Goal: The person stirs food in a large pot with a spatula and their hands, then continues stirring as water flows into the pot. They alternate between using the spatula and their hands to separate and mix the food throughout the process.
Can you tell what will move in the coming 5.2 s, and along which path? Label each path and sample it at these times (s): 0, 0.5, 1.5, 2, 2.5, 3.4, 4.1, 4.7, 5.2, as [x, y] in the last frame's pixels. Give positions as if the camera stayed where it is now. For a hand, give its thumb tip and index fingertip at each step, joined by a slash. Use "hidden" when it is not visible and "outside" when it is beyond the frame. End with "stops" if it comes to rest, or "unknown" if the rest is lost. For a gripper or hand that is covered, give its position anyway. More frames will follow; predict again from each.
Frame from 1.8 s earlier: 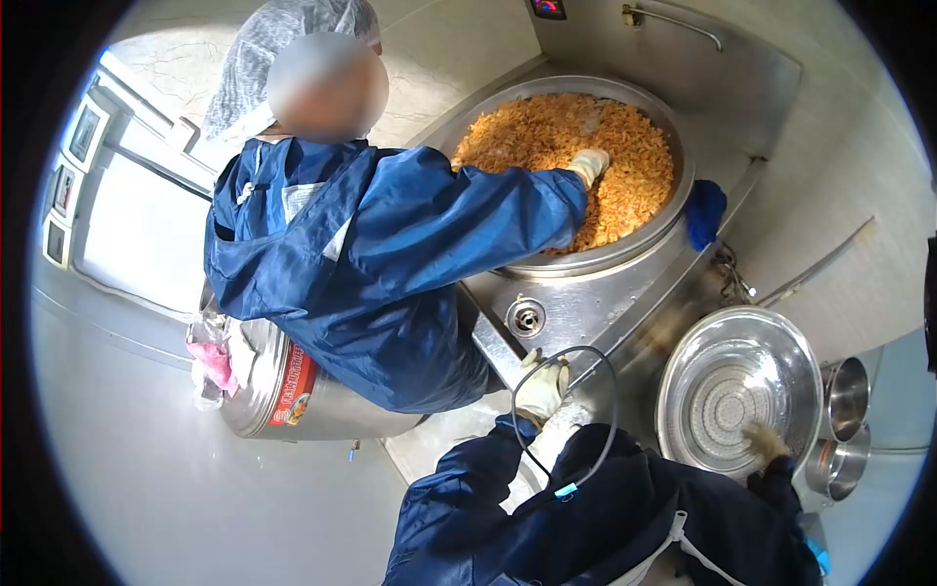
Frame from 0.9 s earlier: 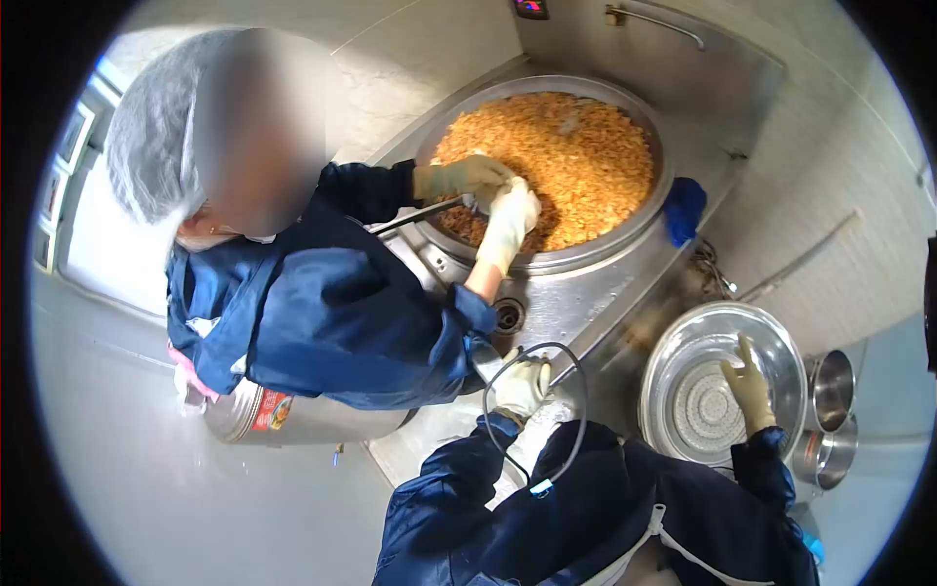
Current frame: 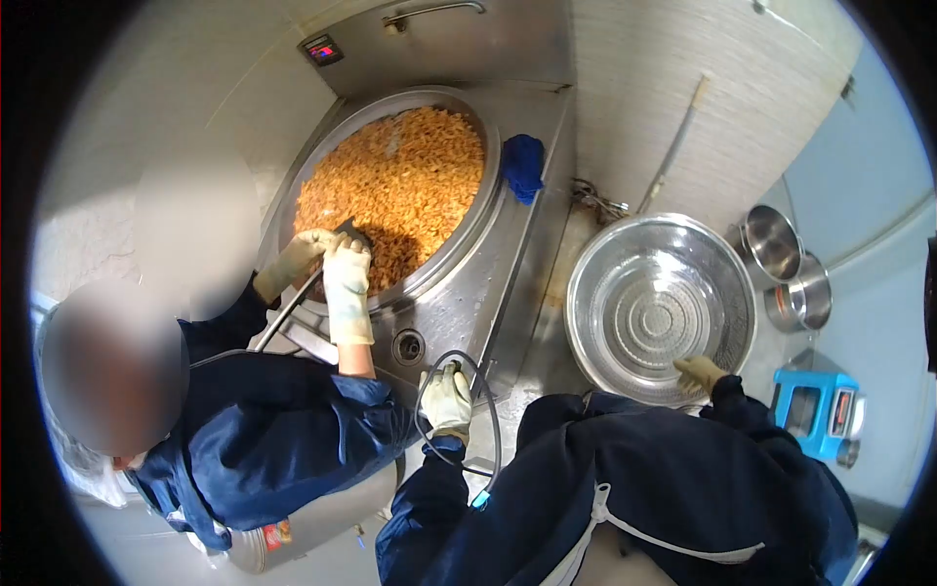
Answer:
left hand: [459, 374]/[454, 367] [459, 373]/[455, 375] [461, 370]/[456, 375] [458, 370]/[455, 370] [441, 364]/[436, 354] [424, 356]/[420, 347] [425, 360]/[421, 349] stops
right hand: [675, 362]/[678, 373] [679, 363]/[682, 376] [677, 359]/[680, 371] [670, 351]/[673, 356] [601, 282]/[604, 267] [419, 245]/[394, 248] [400, 247]/[381, 252] [437, 180]/[444, 155] [405, 266]/[387, 266]

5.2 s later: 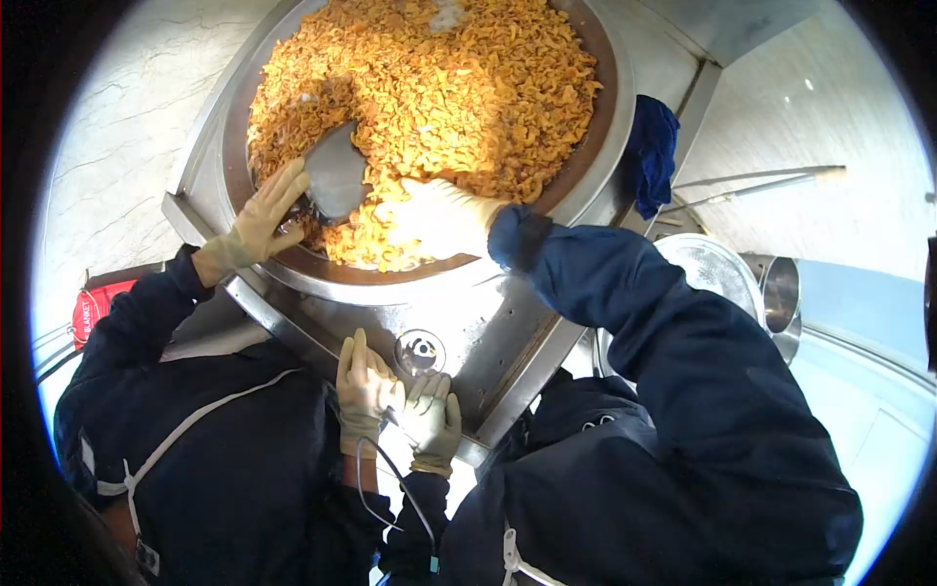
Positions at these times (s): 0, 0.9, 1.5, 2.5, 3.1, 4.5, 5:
left hand: [448, 393]/[443, 377] [448, 397]/[446, 383] [448, 397]/[447, 385] [451, 401]/[448, 390] [451, 411]/[452, 404] [460, 392]/[447, 389] [468, 394]/[457, 390]
right hand: [427, 237]/[395, 226] [464, 163]/[465, 135] [493, 131]/[481, 100] [530, 137]/[526, 96] [690, 364]/[695, 358] [799, 445]/[789, 431] [717, 426]/[717, 424]

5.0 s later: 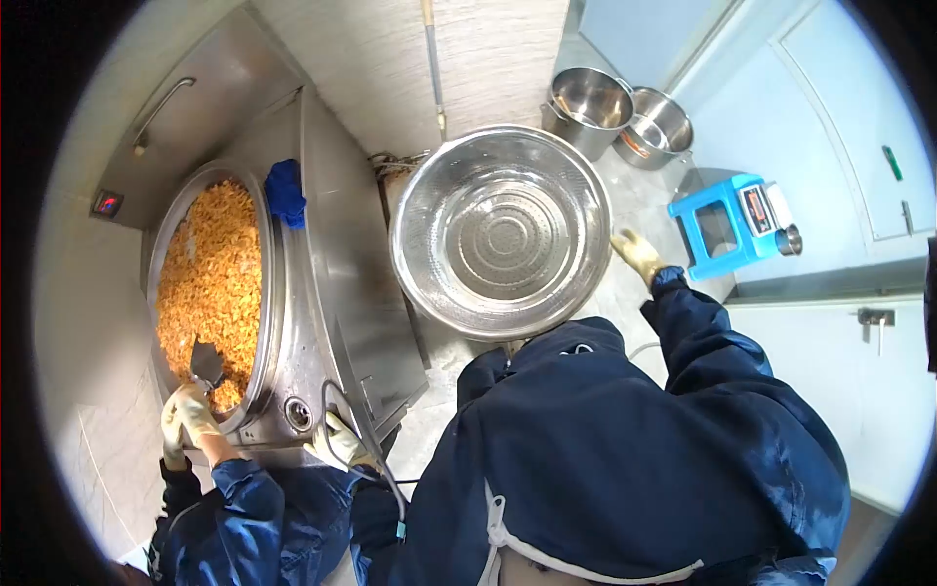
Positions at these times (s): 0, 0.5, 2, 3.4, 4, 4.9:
right hand: [611, 237]/[622, 236] [601, 253]/[612, 244] [592, 266]/[599, 265] [594, 260]/[601, 264] [586, 264]/[592, 268] [598, 271]/[603, 270]

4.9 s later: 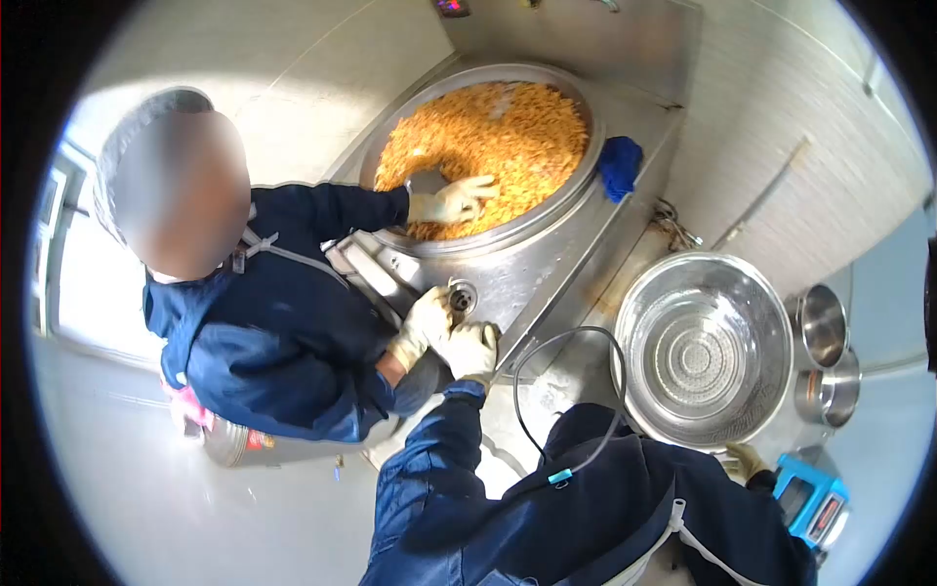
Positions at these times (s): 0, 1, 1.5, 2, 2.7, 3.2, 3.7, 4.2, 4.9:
long-handled metal spatula: [419, 185] [419, 185] [419, 185] [419, 185] [419, 185] [403, 200] [379, 189] [365, 171] [417, 82]

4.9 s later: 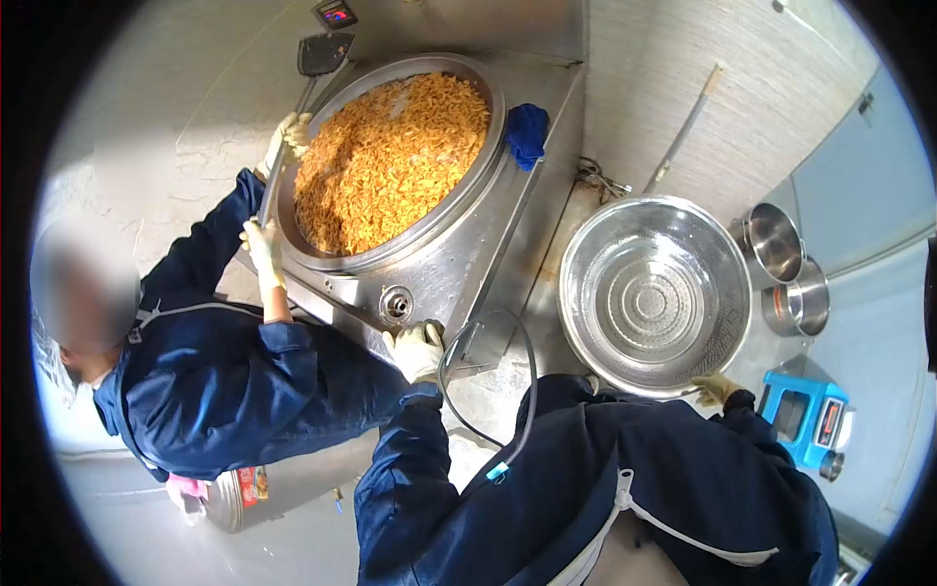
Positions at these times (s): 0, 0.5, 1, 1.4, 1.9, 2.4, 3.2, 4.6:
long-handled metal spatula: [306, 95] [453, 95] [465, 60] [449, 73] [338, 156] [369, 204] [376, 194] [356, 178]
right hand: [691, 380]/[695, 384] [691, 381]/[695, 387] [691, 384]/[693, 392] [709, 218]/[712, 190] [467, 122]/[433, 74] [443, 135]/[404, 93] [646, 239]/[647, 209] [698, 348]/[708, 335]

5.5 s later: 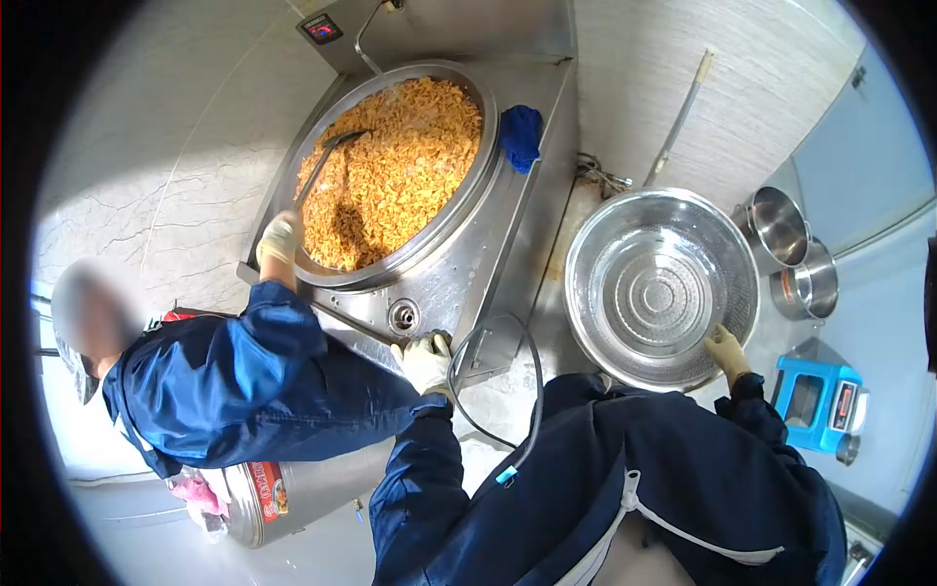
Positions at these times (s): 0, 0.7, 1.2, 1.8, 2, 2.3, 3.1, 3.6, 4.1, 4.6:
long-handled metal spatula: [312, 176] [310, 263] [305, 258] [336, 261] stops
right hand: [705, 340]/[717, 323] [706, 339]/[718, 322] [706, 339]/[717, 322] [704, 337]/[713, 319] [705, 337]/[715, 319] [705, 335]/[714, 319] [704, 343]/[707, 334] [707, 353]/[709, 354] [702, 354]/[704, 366] [702, 367]/[705, 382]

